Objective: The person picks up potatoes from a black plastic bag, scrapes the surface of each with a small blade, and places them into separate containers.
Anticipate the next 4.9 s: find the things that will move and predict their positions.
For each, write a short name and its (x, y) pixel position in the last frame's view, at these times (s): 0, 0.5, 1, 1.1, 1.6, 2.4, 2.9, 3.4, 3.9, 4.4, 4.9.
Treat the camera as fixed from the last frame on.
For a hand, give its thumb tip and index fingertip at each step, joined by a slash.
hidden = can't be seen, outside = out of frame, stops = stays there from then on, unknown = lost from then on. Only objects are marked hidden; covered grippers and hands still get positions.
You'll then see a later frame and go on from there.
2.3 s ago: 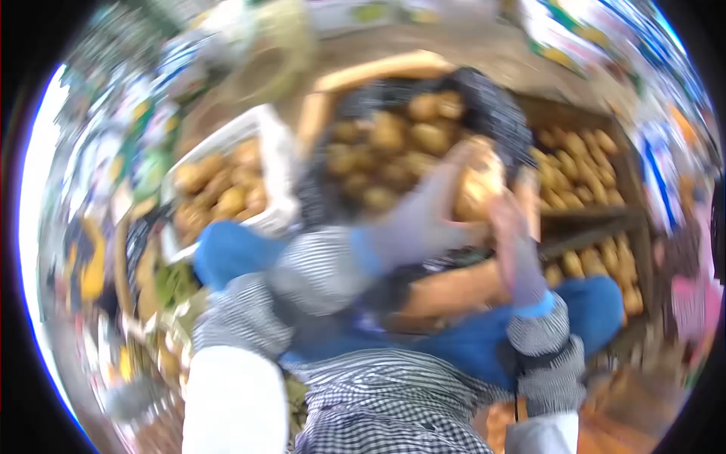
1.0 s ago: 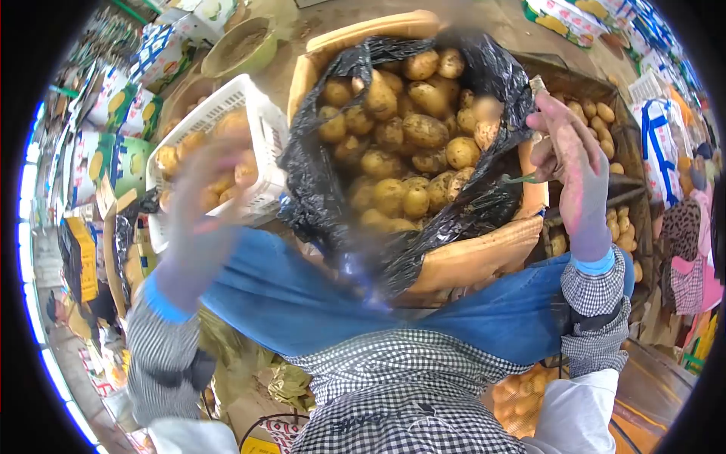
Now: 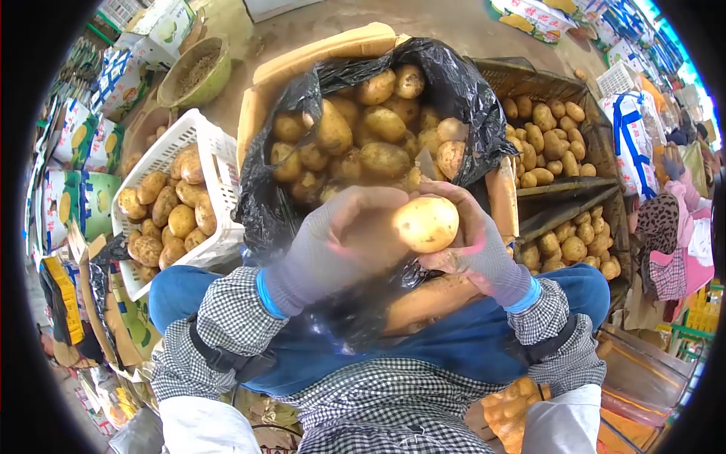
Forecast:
small knife with green cord: (431, 176) (432, 171) (424, 191) (420, 195) (435, 193) (460, 188) (595, 195) (517, 175) (431, 166) (414, 171) (427, 164)
small oval yellow potato: (425, 224) (411, 223) (413, 234) (408, 238) (399, 240) (471, 235) hidden hidden hidden hidden hidden
round yellow potato: hidden hidden hidden hidden hidden hidden hidden (385, 207) (391, 207) (386, 221) (389, 218)
left hand: (403, 252)/(398, 201) (412, 257)/(399, 194) (408, 246)/(404, 216) (403, 246)/(401, 220) (393, 248)/(398, 241) (392, 229)/(386, 219) (361, 242)/(365, 215) (389, 241)/(390, 181) (394, 243)/(384, 172) (400, 260)/(380, 179) (402, 265)/(378, 175)
right hand: (422, 271)/(424, 185) (414, 257)/(420, 182) (413, 266)/(417, 203) (408, 269)/(413, 207) (426, 212)/(401, 216) (466, 251)/(469, 209) (579, 218)/(581, 199) (506, 215)/(501, 188) (405, 246)/(420, 174) (400, 256)/(405, 182) (398, 262)/(411, 173)

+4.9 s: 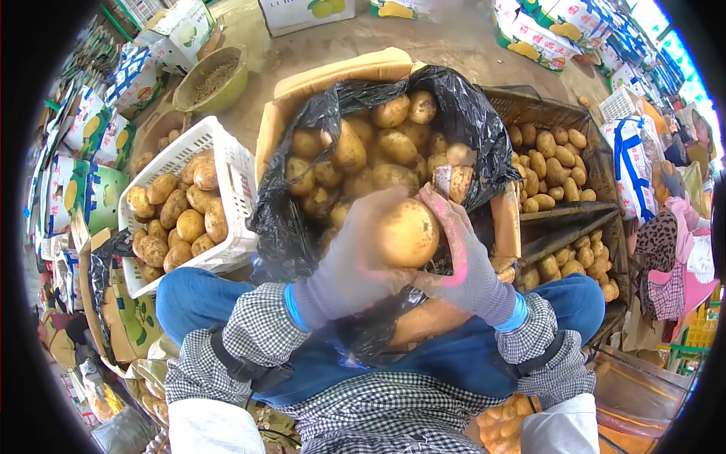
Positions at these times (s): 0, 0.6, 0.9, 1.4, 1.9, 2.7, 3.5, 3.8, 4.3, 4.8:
small knife with green cord: (442, 185) (437, 181) (434, 179) (447, 191) (426, 195) (532, 197) (420, 218) (451, 196) (427, 217) (413, 208)
round yellow potato: (406, 233) (401, 249) (394, 221) (407, 221) (435, 233) hidden hidden hidden hidden hidden
left hand: (416, 276)/(397, 193) (401, 252)/(409, 205) (408, 240)/(385, 181) (417, 255)/(402, 185) (402, 238)/(418, 203) (392, 286)/(395, 286) (364, 204)/(403, 194) (384, 213)/(386, 199) (372, 225)/(401, 210) (366, 203)/(399, 196)
right hand: (411, 275)/(428, 192) (404, 280)/(405, 212) (425, 241)/(424, 191) (433, 244)/(436, 204) (435, 250)/(433, 211) (529, 226)/(529, 206) (439, 234)/(433, 195) (456, 215)/(454, 179) (434, 235)/(426, 198) (421, 231)/(412, 198)

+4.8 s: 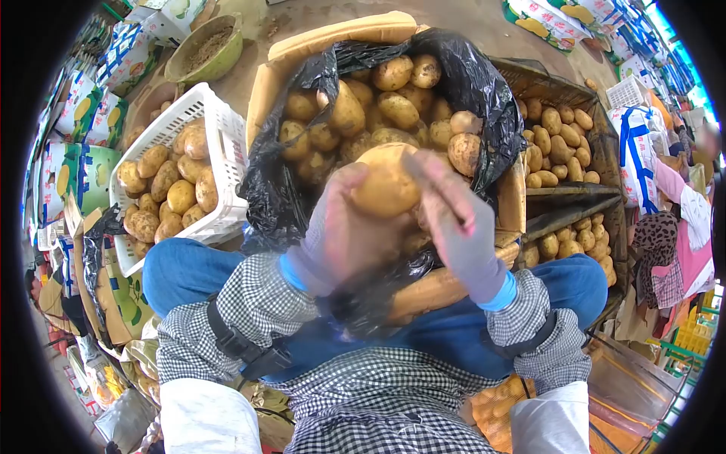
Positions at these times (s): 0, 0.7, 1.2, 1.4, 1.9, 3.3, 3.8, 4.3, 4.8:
small knife with green cord: (416, 173) (396, 193) (443, 164) hidden hidden (433, 157) (424, 175) (435, 154) (531, 120)
large oval yellow potato: (386, 180) (392, 183) (395, 182) (417, 187) (424, 190) (101, 404) hidden hidden hidden
left hand: (364, 165)/(402, 159) (370, 181)/(388, 155) (381, 197)/(378, 148) (413, 229)/(392, 146) (406, 214)/(396, 152) (93, 415)/(88, 389) (156, 408)/(140, 403) (121, 388)/(110, 384) (329, 141)/(368, 115)
right hand: (424, 198)/(416, 161) (427, 208)/(419, 171) (449, 184)/(437, 164) (439, 195)/(408, 179) (427, 245)/(431, 151) (433, 181)/(422, 155) (427, 194)/(417, 165) (446, 183)/(438, 162) (537, 150)/(522, 128)

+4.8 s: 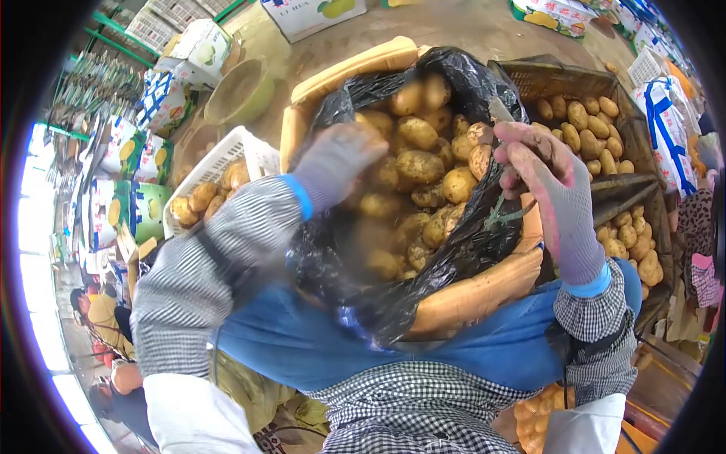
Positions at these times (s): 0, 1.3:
long tapered potato: (370, 132) (426, 204)
left hand: (348, 171)/(377, 144) (387, 213)/(381, 185)
right hand: (513, 149)/(501, 130) (409, 255)/(425, 209)

